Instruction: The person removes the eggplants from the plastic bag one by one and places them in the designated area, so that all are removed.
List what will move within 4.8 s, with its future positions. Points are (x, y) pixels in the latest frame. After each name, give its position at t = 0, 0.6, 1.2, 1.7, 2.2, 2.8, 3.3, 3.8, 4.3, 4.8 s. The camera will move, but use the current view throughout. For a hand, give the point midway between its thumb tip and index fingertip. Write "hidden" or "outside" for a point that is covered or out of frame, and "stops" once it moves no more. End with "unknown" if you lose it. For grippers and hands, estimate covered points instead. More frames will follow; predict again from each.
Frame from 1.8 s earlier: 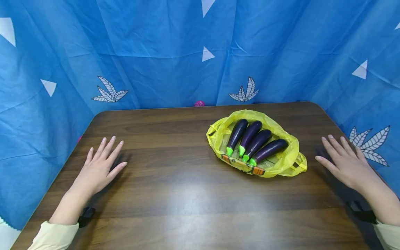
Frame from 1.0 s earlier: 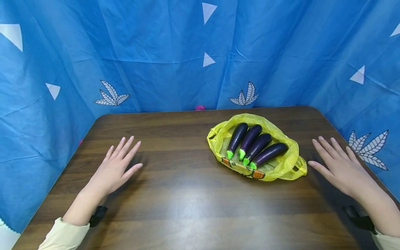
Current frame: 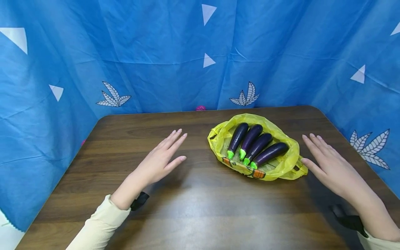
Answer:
left hand: (184, 147) (217, 141) (231, 136) (236, 136) (239, 139) stops
right hand: (306, 149) (303, 148) (302, 149) (298, 152) (296, 155) (297, 154) (299, 157) stops

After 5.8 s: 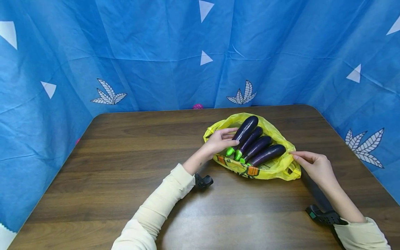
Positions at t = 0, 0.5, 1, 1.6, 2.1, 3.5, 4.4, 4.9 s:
purple eggplant: (243, 134) (235, 132) (220, 130) (197, 128) (191, 134) (193, 141) (201, 144) (201, 144)
left hand: (239, 136) (230, 134) (215, 131) (192, 131) (186, 136) (188, 143) stops

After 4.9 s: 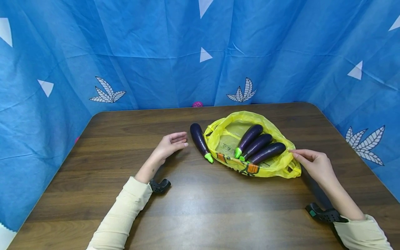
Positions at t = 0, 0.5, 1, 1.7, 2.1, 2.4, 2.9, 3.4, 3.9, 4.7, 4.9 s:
purple eggplant: (248, 140) (248, 140) (248, 140) (248, 140) (249, 139) (249, 140) (250, 139) (253, 138) (255, 136) (254, 135) (252, 132)
left hand: (186, 139) (196, 132) (227, 128) (244, 138) (247, 142) (247, 142) (247, 141) (250, 141) (251, 139) (248, 139) (247, 136)

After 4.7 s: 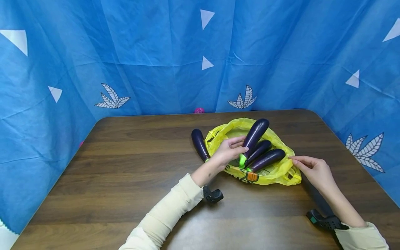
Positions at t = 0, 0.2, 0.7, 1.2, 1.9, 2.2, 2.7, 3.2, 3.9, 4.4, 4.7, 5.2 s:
purple eggplant: (253, 140) (251, 137) (232, 131) (205, 132) (182, 143) (179, 148) (183, 150) (192, 152) stops
left hand: (248, 143) (246, 141) (227, 137) (202, 139) (178, 149) (175, 154) (179, 155) (182, 157) (186, 156) (182, 147) (191, 140) (224, 136)

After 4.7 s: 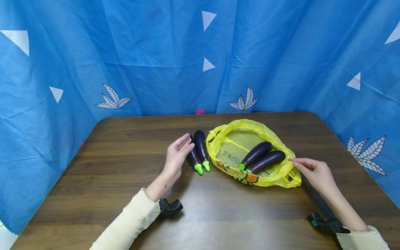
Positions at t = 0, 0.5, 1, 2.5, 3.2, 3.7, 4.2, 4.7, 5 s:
left hand: (191, 140) (224, 137) (249, 142) (257, 150) stops

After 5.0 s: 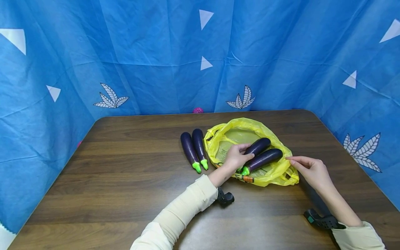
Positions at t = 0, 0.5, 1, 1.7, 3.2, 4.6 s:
purple eggplant: (254, 150) (259, 149) (260, 150) (253, 147) (224, 145) (181, 143)
left hand: (254, 150) (258, 149) (258, 150) (250, 148) (220, 144) (175, 143)

